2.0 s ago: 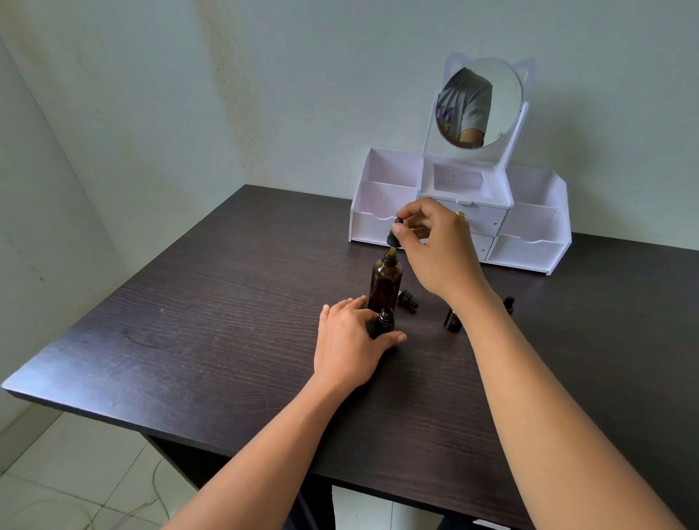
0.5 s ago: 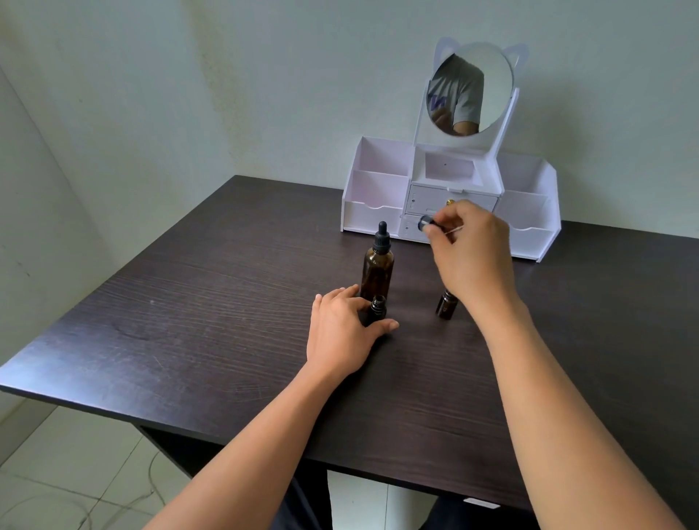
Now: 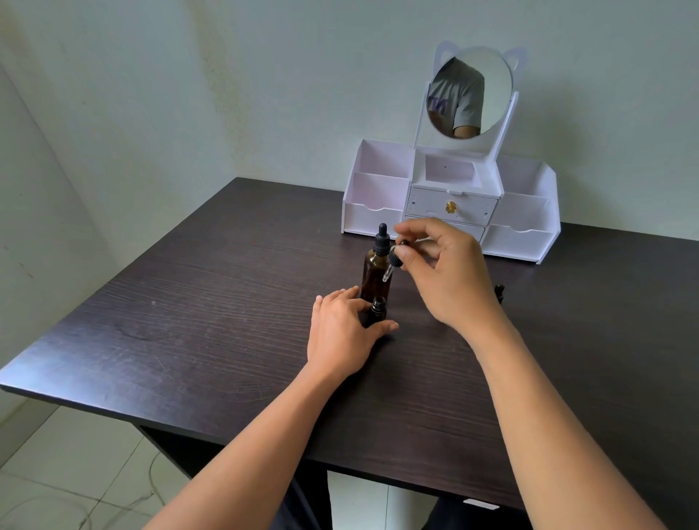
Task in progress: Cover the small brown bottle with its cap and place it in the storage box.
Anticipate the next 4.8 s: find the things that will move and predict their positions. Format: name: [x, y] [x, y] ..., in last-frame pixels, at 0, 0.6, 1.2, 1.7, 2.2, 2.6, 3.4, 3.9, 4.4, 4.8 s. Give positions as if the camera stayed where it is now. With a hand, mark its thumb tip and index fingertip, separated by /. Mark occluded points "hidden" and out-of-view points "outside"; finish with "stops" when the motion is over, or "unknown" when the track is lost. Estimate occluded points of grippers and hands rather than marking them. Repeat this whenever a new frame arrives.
small black dropper cap: [395, 257] [380, 294] stops
right hand: [400, 248]/[394, 228] [383, 282]/[373, 265] [370, 285]/[379, 275] [368, 300]/[368, 271] [378, 299]/[369, 279] [375, 297]/[367, 275] [375, 300]/[368, 283] [382, 302]/[361, 284] [365, 302]/[367, 284] [364, 300]/[369, 283]

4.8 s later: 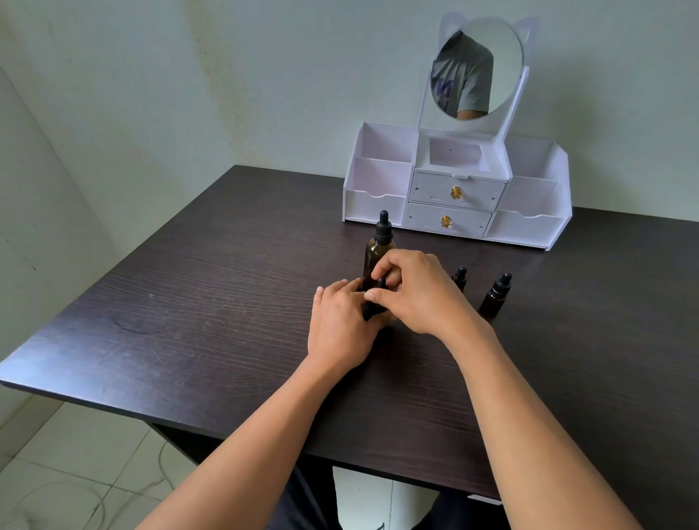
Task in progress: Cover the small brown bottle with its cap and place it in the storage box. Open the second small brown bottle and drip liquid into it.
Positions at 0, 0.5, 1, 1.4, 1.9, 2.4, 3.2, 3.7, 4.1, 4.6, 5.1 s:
small black dropper cap: [379, 287] [379, 289] [380, 288] [379, 288] [378, 288] [434, 239] [516, 115] [490, 145] [484, 158] stops
small brown bottle: [371, 308] [371, 310] [372, 309] [371, 307] [372, 309] [424, 266] [503, 134] [483, 160] [480, 167] stops
left hand: [390, 308]/[378, 291] [391, 308]/[383, 293] [390, 308]/[380, 289] [389, 307]/[379, 289] [387, 308]/[375, 288] [396, 302]/[354, 270] [398, 272]/[370, 258] [399, 271]/[369, 257] stops
right hand: [365, 291]/[371, 274] [368, 297]/[365, 266] [368, 296]/[376, 276] [376, 297]/[374, 267] [373, 296]/[378, 277] [426, 247]/[427, 221] [518, 110]/[513, 104] [495, 142]/[489, 137] [491, 153]/[481, 149] [498, 142]/[493, 130] [450, 242]/[455, 227]

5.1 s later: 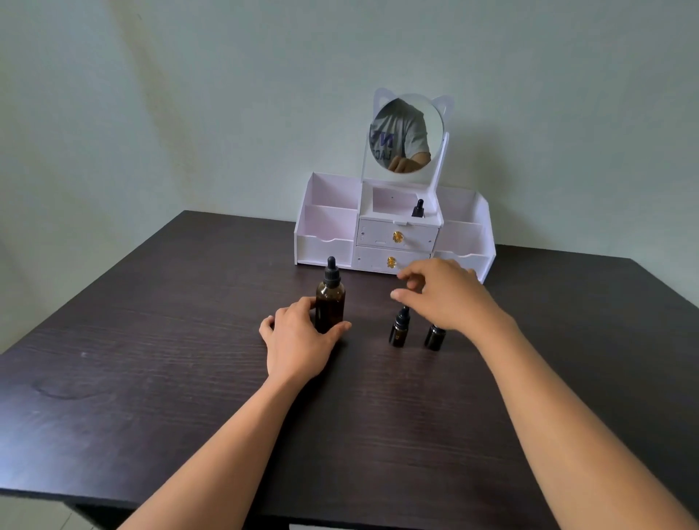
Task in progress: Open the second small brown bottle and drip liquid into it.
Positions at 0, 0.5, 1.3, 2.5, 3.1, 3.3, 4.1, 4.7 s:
small brown bottle: [398, 335] [388, 344] [310, 358] [315, 356] stops
small black dropper cap: [403, 316] [394, 322] [322, 337] [319, 339] [327, 326] [354, 305] [350, 324] [351, 330]
left hand: [346, 316]/[319, 299] [348, 322]/[312, 296] [332, 355]/[322, 342] [339, 351]/[326, 341] stops
right hand: [392, 288]/[397, 274] [389, 321]/[385, 308] [306, 335]/[320, 327] [309, 329]/[312, 303] [327, 314]/[323, 304] [349, 286]/[357, 289] [356, 326]/[357, 311] [335, 263]/[337, 265]

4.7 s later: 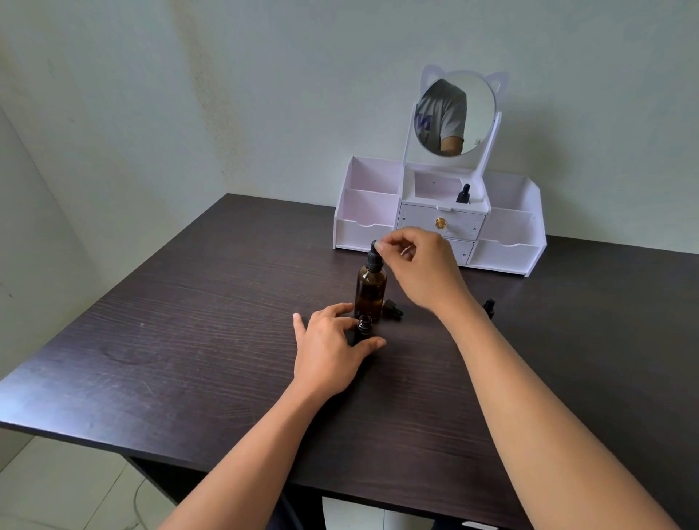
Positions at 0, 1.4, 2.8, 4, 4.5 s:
large dropper with black cap: [375, 259] [373, 260] [372, 260] [373, 250] [402, 197]
right hand: [380, 242]/[380, 244] [367, 237]/[373, 241] [371, 238]/[374, 244] [373, 233]/[373, 239] [406, 178]/[402, 183]

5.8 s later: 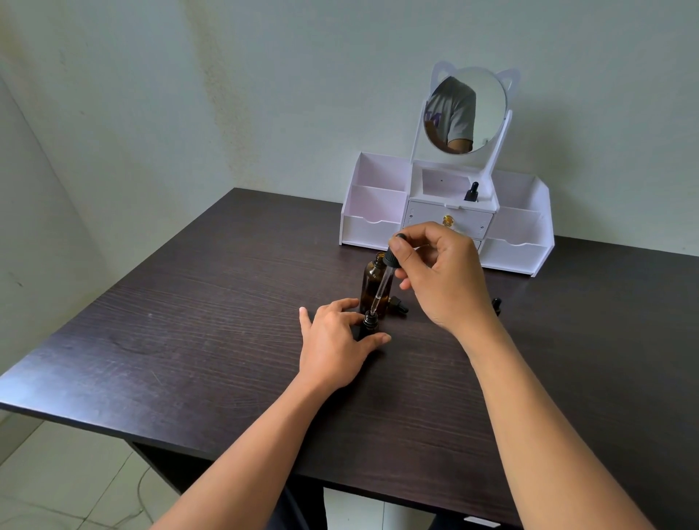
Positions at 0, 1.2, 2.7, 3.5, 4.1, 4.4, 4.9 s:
large dropper with black cap: [393, 256] [389, 263] [379, 243] [381, 251] [380, 256] stops
right hand: [393, 239]/[392, 242] [382, 257]/[391, 243] [380, 230]/[381, 227] [382, 235]/[381, 237] [378, 240]/[379, 240] [381, 239]/[382, 244] [375, 241]/[380, 241]

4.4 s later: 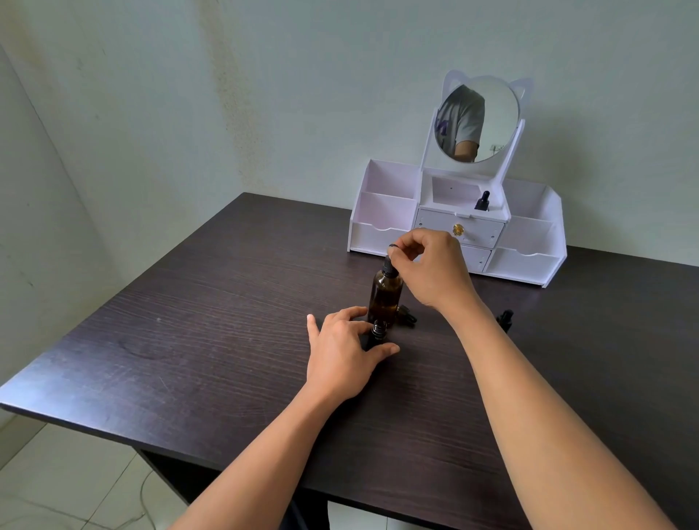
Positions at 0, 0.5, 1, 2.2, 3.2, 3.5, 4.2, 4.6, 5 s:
large dropper with black cap: [391, 264] [389, 265] [391, 266] [391, 266] [447, 187] [443, 210] [411, 263] [407, 267] [406, 270]
right hand: [391, 248]/[391, 253] [385, 250]/[390, 250] [390, 249]/[391, 255] [391, 250]/[393, 257] [460, 169]/[464, 167] [455, 194]/[454, 192] [417, 249]/[416, 248] [412, 254]/[412, 256] [411, 256]/[410, 260]

